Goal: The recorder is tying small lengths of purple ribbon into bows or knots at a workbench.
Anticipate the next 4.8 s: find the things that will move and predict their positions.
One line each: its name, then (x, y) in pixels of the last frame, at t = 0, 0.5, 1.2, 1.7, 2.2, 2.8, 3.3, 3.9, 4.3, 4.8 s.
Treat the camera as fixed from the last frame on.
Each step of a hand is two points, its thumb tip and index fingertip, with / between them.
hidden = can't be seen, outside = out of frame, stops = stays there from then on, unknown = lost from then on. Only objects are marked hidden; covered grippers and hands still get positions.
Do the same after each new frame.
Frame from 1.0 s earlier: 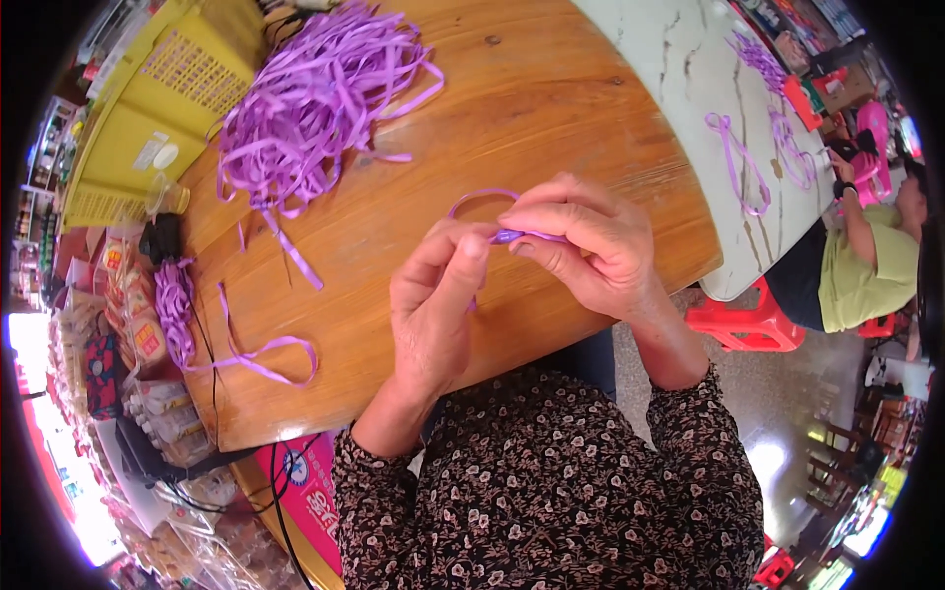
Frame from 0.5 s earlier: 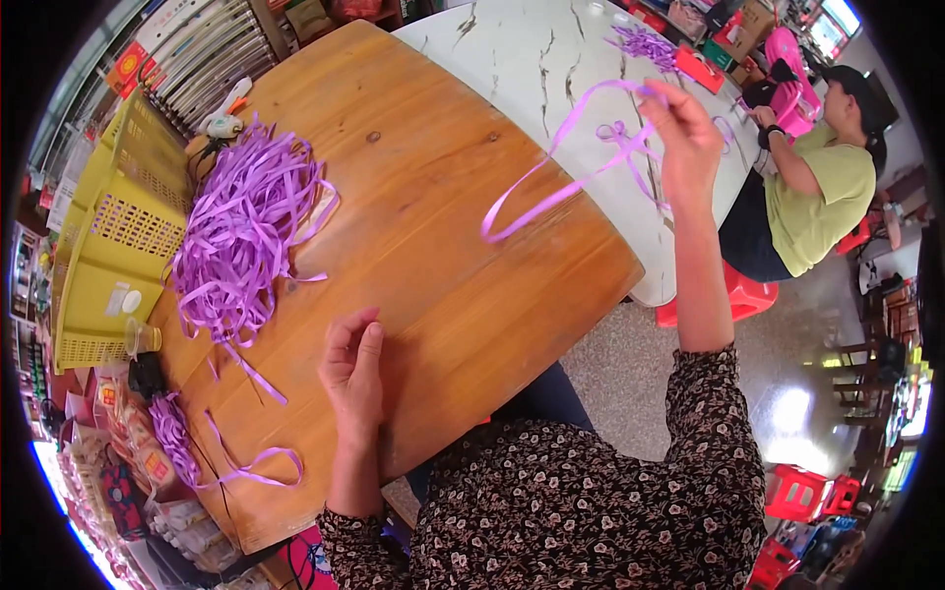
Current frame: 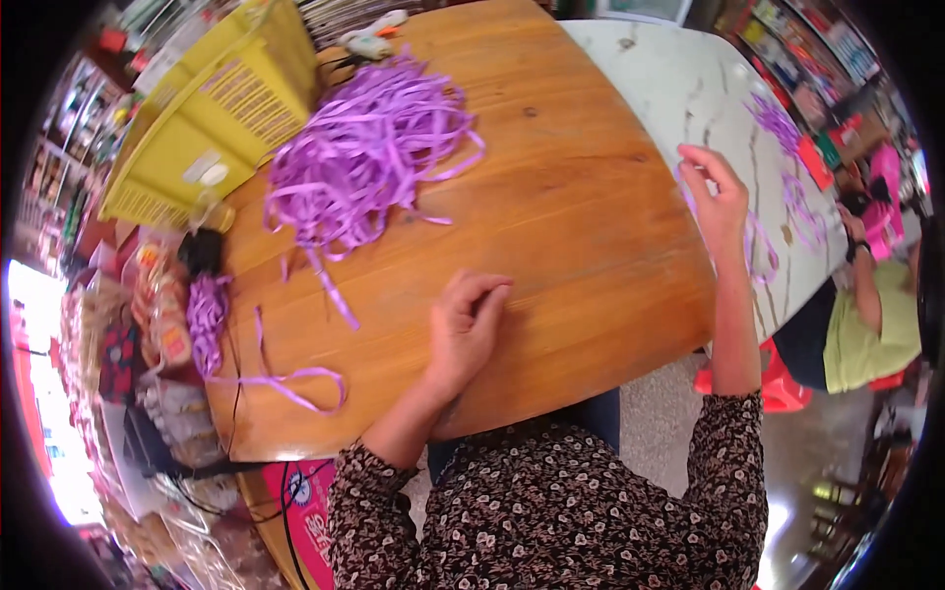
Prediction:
purple ribbon length: hidden hidden (432, 175) (438, 153) (484, 264) (432, 236) (465, 254) (462, 256) (454, 262) (469, 267)
left hand: (499, 289)/(503, 285) (532, 295)/(530, 294) (524, 289)/(523, 290) (454, 245)/(432, 204) (386, 226)/(380, 212) (424, 243)/(424, 231) (451, 251)/(442, 219) (445, 258)/(447, 260) (442, 258)/(443, 259) (454, 262)/(451, 249)
right hand: (688, 164)/(687, 147) (399, 174)/(388, 166) (482, 110)/(458, 97) (512, 126)/(489, 103) (517, 187)/(504, 144) (499, 229)/(484, 206) (486, 253)/(474, 244) (487, 261)/(483, 255) (490, 274)/(475, 262) (489, 276)/(474, 265)

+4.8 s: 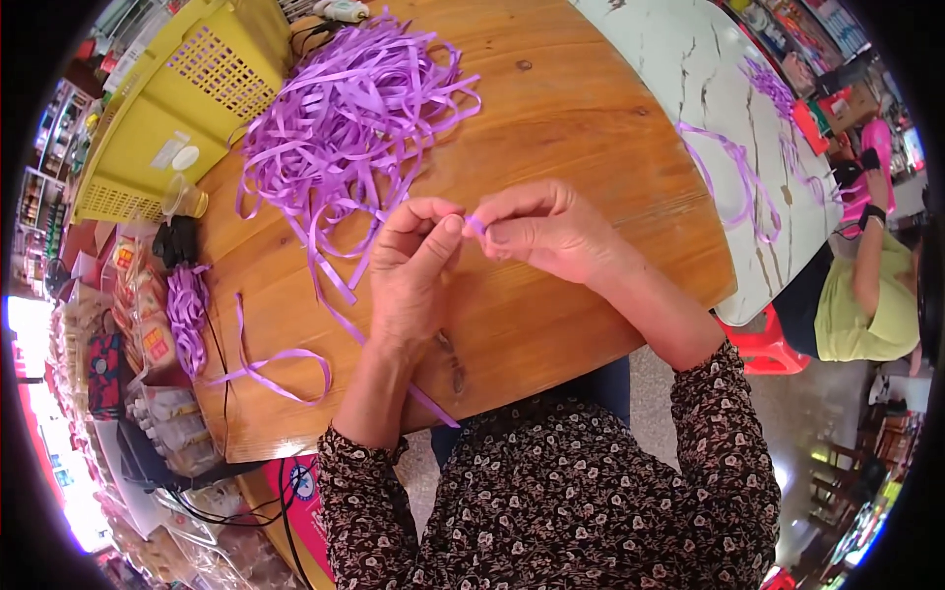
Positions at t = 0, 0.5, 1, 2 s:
purple ribbon length: (472, 226) (468, 206) (470, 220) (479, 229)
left hand: (455, 221)/(450, 207) (473, 224)/(471, 209) (461, 227)/(468, 217) (480, 235)/(478, 229)
right hand: (497, 234)/(479, 223) (491, 218)/(471, 203) (484, 228)/(465, 206) (499, 227)/(493, 209)

